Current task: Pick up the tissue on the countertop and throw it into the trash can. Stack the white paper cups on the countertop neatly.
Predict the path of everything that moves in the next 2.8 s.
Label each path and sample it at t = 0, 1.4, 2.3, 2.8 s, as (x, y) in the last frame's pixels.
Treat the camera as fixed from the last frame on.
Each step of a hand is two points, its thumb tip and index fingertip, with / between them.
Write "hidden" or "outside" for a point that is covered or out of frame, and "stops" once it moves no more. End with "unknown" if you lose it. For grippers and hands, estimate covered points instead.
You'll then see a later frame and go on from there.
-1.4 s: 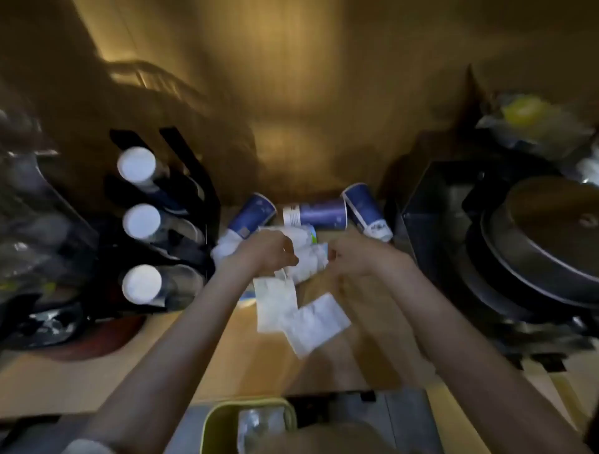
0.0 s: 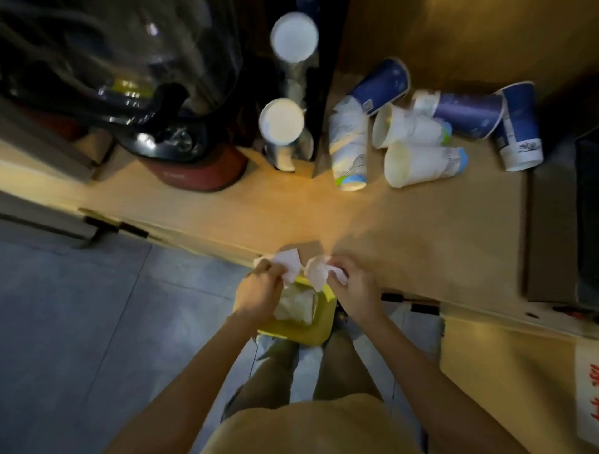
white tissue: (285, 264) (275, 305) (285, 302) (285, 302)
white tissue: (323, 272) (296, 302) (304, 307) (304, 307)
left hand: (280, 277)/(280, 273) (278, 312)/(275, 310) (313, 207)/(305, 207) (395, 168)/(393, 138)
right hand: (330, 273)/(328, 264) (296, 307)/(294, 300) (329, 204)/(330, 208) (453, 179)/(461, 151)

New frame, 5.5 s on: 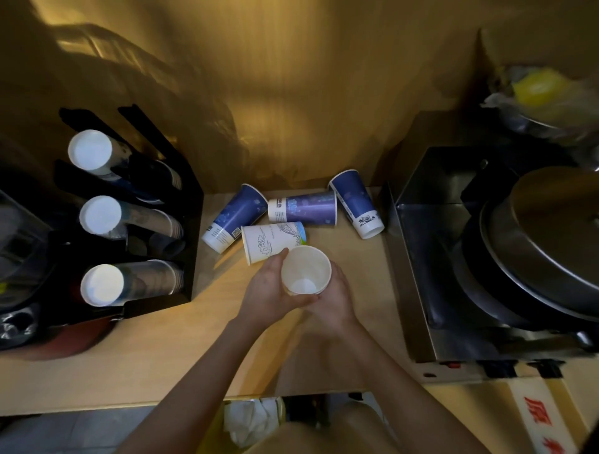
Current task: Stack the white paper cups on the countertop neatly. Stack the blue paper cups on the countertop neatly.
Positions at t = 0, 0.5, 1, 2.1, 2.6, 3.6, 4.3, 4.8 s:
white paper cup: (303, 278) (304, 273) (303, 270) (294, 277) (304, 271) (394, 267) (375, 256) (375, 256)
white paper cup: (306, 270) (306, 265) (304, 265) (293, 275) (304, 268) (396, 264) (376, 252) (376, 252)
white paper cup: (271, 241) (271, 241) (267, 242) (307, 249) (306, 263) (398, 261) (377, 248) (377, 248)
left hand: (318, 295)/(285, 245) (319, 290)/(285, 243) (316, 295)/(288, 251) (317, 293)/(289, 249) (322, 289)/(291, 238) (403, 297)/(379, 232) (265, 208)/(253, 187) (254, 225)/(232, 193)
right hand: (288, 294)/(310, 261) (326, 245)/(320, 237) (269, 261)/(259, 229) (297, 283)/(323, 229) (304, 272)/(322, 237) (404, 251)/(413, 248) (310, 204)/(310, 181) (323, 221)/(315, 186)

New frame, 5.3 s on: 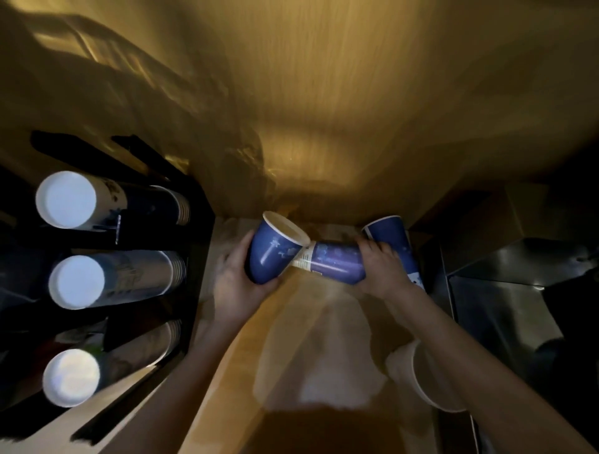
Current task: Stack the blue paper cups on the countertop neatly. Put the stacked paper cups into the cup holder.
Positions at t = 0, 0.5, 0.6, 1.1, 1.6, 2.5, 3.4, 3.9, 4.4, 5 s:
blue paper cup: (271, 251) (297, 293) (298, 291) (300, 290) (290, 294) (297, 299) (295, 297) (299, 296) (297, 296) (200, 223)
blue paper cup: (331, 261) (342, 267) (348, 266) (337, 247) (295, 282) (301, 287) (296, 289) (302, 288) (299, 288) (203, 243)
blue paper cup: (394, 246) (394, 246) (394, 246) (394, 246) (394, 246) (343, 268) (310, 258) (304, 283) (299, 285) (191, 276)
left hand: (284, 278)/(254, 228) (314, 327)/(282, 278) (314, 326)/(282, 278) (312, 329)/(285, 281) (313, 330)/(285, 284) (309, 329)/(280, 282) (311, 330)/(285, 280) (314, 330)/(283, 279) (308, 330)/(282, 275) (144, 280)/(106, 196)
right hand: (353, 281)/(356, 235) (348, 277)/(374, 236) (350, 269)/(377, 232) (337, 260)/(350, 184) (275, 321)/(274, 259) (324, 277)/(355, 257) (292, 305)/(338, 240) (289, 331)/(323, 265) (299, 337)/(315, 271) (200, 359)/(198, 246)

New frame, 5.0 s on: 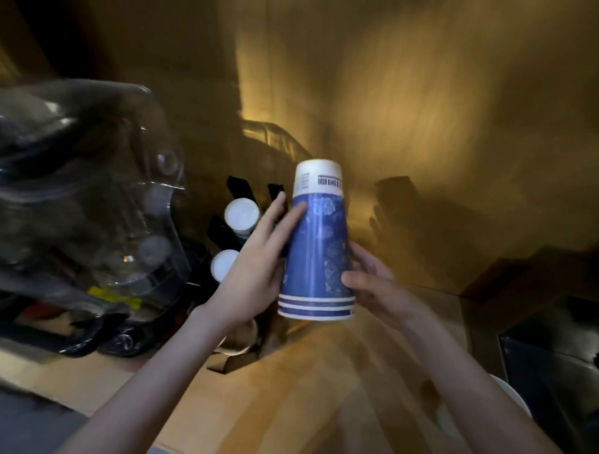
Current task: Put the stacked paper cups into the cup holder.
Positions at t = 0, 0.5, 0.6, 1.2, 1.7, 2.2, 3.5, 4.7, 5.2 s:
white paper cup: (496, 403) hidden hidden hidden hidden hidden (500, 424) (284, 311) (164, 317)
white paper cup: (501, 401) hidden hidden hidden hidden hidden (489, 410) (287, 316) (175, 320)
white paper cup: (505, 399) hidden hidden hidden hidden hidden (495, 407) (286, 327) (169, 330)
blue paper cup: (317, 236) (213, 161) (213, 164) (232, 182) (241, 195) (243, 208) hidden (243, 213) (243, 213)
blue paper cup: (317, 248) (219, 173) (219, 174) (236, 190) (242, 202) (244, 214) hidden (246, 220) (246, 220)
blue paper cup: (317, 259) (203, 177) (205, 177) (229, 194) (240, 206) (243, 218) hidden (249, 226) (249, 226)
left hand: (296, 254)/(306, 201) (212, 162)/(151, 79) (217, 152)/(160, 81) (235, 175)/(201, 125) (246, 199)/(221, 162) (249, 213)/(226, 182) (473, 395)/(447, 386) (301, 366)/(278, 314) (160, 367)/(148, 276)
right hand: (337, 289)/(323, 244) (219, 222)/(239, 158) (221, 220)/(238, 160) (236, 210)/(257, 170) (248, 206)/(258, 180) (252, 217)/(259, 198) (518, 416)/(530, 409) (305, 345)/(316, 318) (182, 360)/(215, 308)

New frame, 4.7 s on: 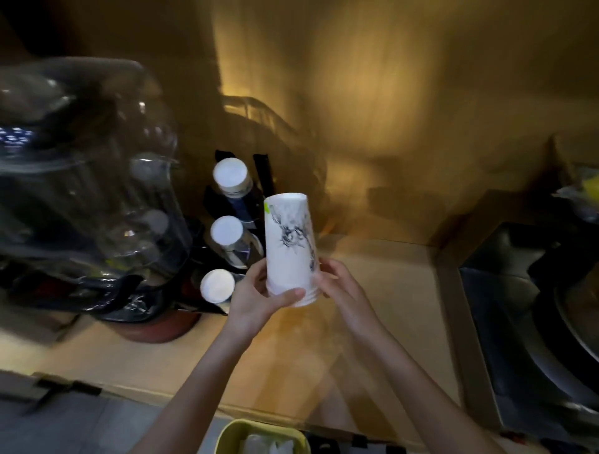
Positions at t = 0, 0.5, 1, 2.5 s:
white paper cup: (290, 246) (209, 253) (196, 270) (214, 289)
white paper cup: (291, 255) (209, 260) (197, 275) (215, 293)
white paper cup: (292, 262) (208, 266) (197, 280) (217, 296)
left hand: (307, 293)/(281, 261) (198, 293)/(170, 230) (197, 275)/(173, 230) (226, 272)/(209, 251)
right hand: (309, 274)/(313, 259) (205, 303)/(228, 258) (197, 304)/(221, 258) (229, 262)/(229, 251)

